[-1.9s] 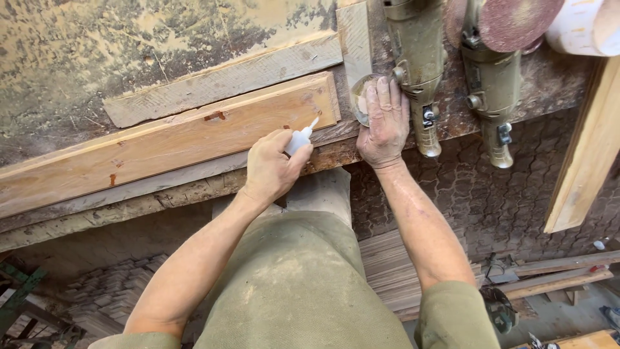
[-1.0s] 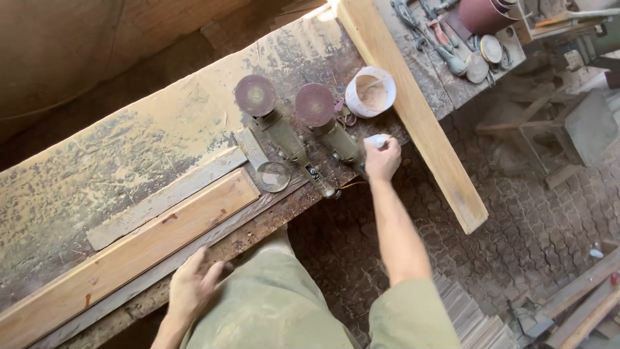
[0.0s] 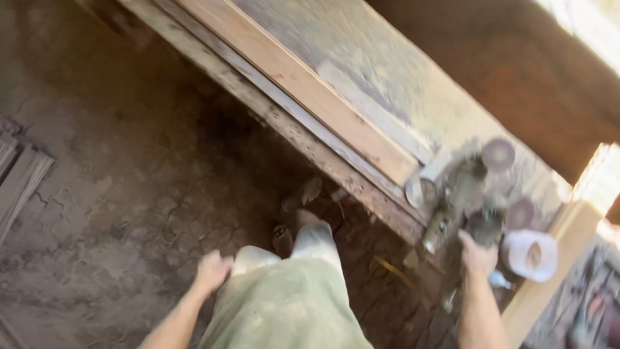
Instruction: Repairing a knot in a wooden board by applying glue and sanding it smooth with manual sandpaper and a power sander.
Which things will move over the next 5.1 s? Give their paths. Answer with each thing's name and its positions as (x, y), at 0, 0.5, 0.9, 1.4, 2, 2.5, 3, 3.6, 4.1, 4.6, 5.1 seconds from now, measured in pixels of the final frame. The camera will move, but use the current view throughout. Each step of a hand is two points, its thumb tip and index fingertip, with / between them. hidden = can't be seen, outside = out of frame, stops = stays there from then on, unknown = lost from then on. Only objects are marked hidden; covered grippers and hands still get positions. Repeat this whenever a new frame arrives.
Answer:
power sander with yellow-rimmed disc: (487, 228) (373, 268) (376, 187) (283, 129) (287, 118) (347, 151) (362, 154) (331, 129) (316, 121) (334, 143) (384, 180)
left hand: (231, 259)/(223, 262) (230, 276)/(224, 274) (315, 216)/(312, 189) (244, 200)/(243, 185) (246, 157)/(242, 172) (305, 179)/(292, 187) (321, 181)/(307, 191) (301, 163)/(288, 175) (288, 159)/(276, 174) (302, 174)/(290, 187) (341, 201)/(322, 203)
right hand: (460, 234)/(481, 238) (368, 297)/(376, 275) (361, 224)/(361, 198) (268, 137)/(273, 125) (277, 119)/(279, 116) (334, 144)/(341, 148) (358, 146)/(364, 150) (315, 127)/(325, 129) (297, 123)/(307, 129) (318, 140)/(326, 146) (362, 172)/(365, 174)

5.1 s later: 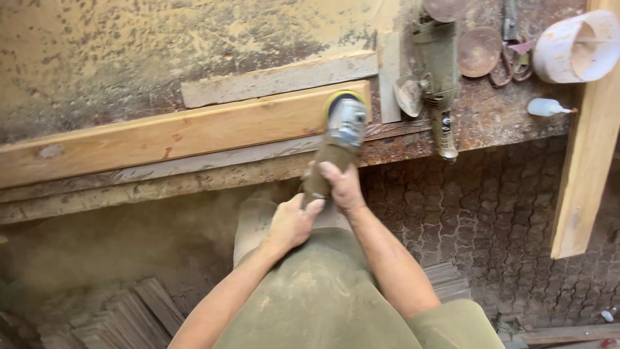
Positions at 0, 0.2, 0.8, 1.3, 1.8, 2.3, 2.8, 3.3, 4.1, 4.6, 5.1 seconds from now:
power sander with yellow-rimmed disc: (336, 150) (311, 158) (336, 160) (287, 172) (268, 178) (256, 173) (252, 174) (298, 144) (83, 188) (242, 158) (204, 159)
left hand: (319, 203)/(308, 209) (301, 213)/(292, 216) (320, 212)/(305, 212) (285, 224)/(280, 228) (274, 228)/(272, 232) (255, 227)/(251, 229) (262, 226)/(260, 236) (286, 200)/(276, 204) (100, 234)/(121, 243) (229, 212)/(224, 213) (184, 216)/(189, 221)
right hand: (311, 163)/(318, 150) (283, 175)/(294, 161) (312, 176)/(320, 160) (268, 195)/(281, 173) (254, 201)/(267, 177) (235, 200)/(246, 182) (231, 200)/(245, 181) (286, 165)/(289, 150) (61, 218)/(83, 199) (227, 175)/(233, 163) (204, 176)/(210, 164)

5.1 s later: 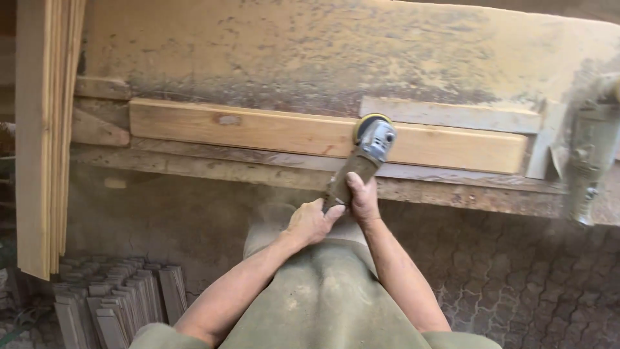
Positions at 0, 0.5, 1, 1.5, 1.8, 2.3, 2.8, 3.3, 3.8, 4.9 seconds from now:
power sander with yellow-rimmed disc: (362, 162) (211, 154) (224, 151) (133, 149) (224, 159) (402, 178) (298, 173) (126, 155) (254, 181) (365, 191)
left hand: (343, 207)/(325, 213) (203, 200)/(204, 217) (202, 196)/(206, 207) (144, 197)/(157, 222) (218, 208)/(218, 218) (375, 218)/(350, 217) (274, 216)/(265, 225) (137, 206)/(157, 227) (247, 232)/(250, 241) (348, 238)/(328, 243)
right hand: (351, 177)/(354, 168) (193, 170)/(205, 153) (204, 165)/(215, 161) (107, 170)/(130, 162) (198, 173)/(219, 164) (386, 180)/(382, 176) (282, 188)/(290, 179) (107, 179)/(130, 171) (241, 200)/(253, 187) (350, 207)/(353, 197)

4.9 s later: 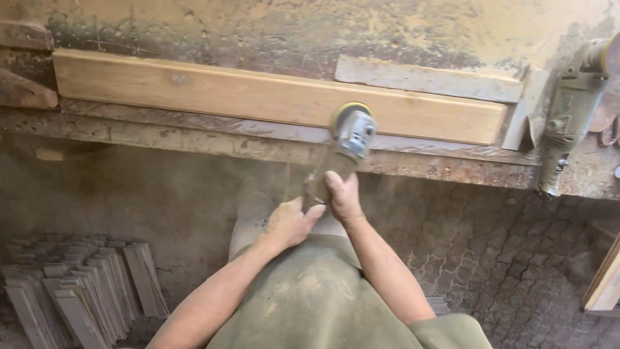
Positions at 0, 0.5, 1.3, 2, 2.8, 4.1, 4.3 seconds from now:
power sander with yellow-rimmed disc: (344, 157) (264, 151) (136, 139) (106, 132) (77, 123) (74, 108) (85, 121)
left hand: (326, 207)/(305, 213) (269, 204)/(261, 214) (150, 194)/(169, 219) (118, 188)/(136, 211) (96, 174)/(123, 199) (90, 172)/(114, 181) (109, 176)/(136, 197)
right hand: (328, 175)/(332, 164) (243, 173)/(255, 159) (100, 167)/(112, 147) (70, 156)/(84, 144) (29, 142)/(74, 130) (23, 122)/(66, 123) (55, 133)/(96, 138)

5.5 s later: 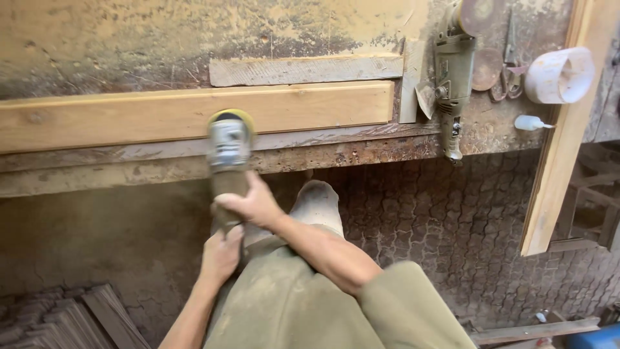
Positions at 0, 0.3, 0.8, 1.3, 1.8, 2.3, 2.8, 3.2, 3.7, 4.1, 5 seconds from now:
small white glue bottle: (529, 123) (529, 123) (529, 123) (529, 123) (529, 123) (535, 131) (443, 170) (362, 155) (358, 149) (350, 156) (331, 166)
power sander with yellow-rimmed disc: (229, 173) (146, 225) (230, 252) (470, 197) (495, 123) (495, 133) stops
left hand: (246, 230)/(242, 237) (209, 279)/(209, 257) (246, 295)/(247, 266) (335, 222)/(330, 212) (369, 208)/(351, 203) (408, 187)/(394, 175) (451, 177)/(442, 173) (368, 158)/(361, 149) (364, 153)/(359, 150) (356, 159)/(353, 156) (341, 168)/(335, 166)
right hand: (216, 203)/(230, 182) (154, 269)/(153, 220) (218, 312)/(215, 264) (425, 203)/(454, 198) (468, 142)/(494, 132) (520, 132)/(538, 126) (536, 140)/(540, 133) (550, 88)/(559, 83) (590, 77)/(584, 82) (554, 100)/(552, 109) (409, 117)/(429, 91)

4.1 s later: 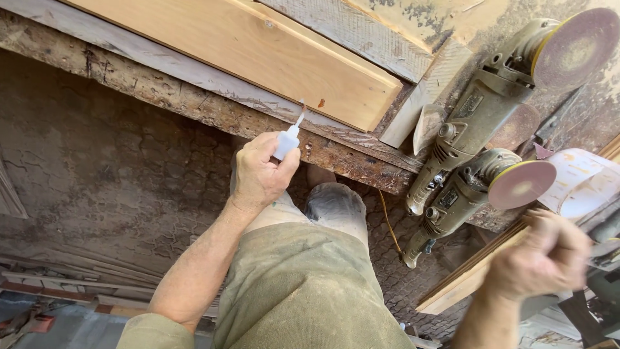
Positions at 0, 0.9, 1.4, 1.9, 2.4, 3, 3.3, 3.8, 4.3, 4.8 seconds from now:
small white glue bottle: (287, 143) (253, 144) (240, 144) (210, 104) (244, 64) (53, 12) (17, 33) outside (21, 100) (97, 122)
worn round sandpaper piece: (427, 128) (425, 132) (327, 97) (262, 53) (366, 113) (278, 79) (271, 70) (206, 22) (177, 17) (253, 88)
left hand: (292, 151)/(291, 144) (265, 153)/(260, 146) (255, 150)/(247, 145) (234, 111)/(221, 104) (255, 72)/(244, 78) (73, 12)/(74, 29) (33, 37)/(45, 47) (5, 70)/(1, 69) (52, 110)/(45, 103) (108, 136)/(108, 124)
right hand: (549, 209)/(539, 217) (385, 135)/(428, 117) (315, 116)/(305, 97) (256, 84)/(242, 62) (343, 131)/(345, 107) (268, 104)/(256, 76) (260, 82)/(246, 52) (189, 53)/(164, 20) (173, 70)/(150, 26) (609, 138)/(608, 129)

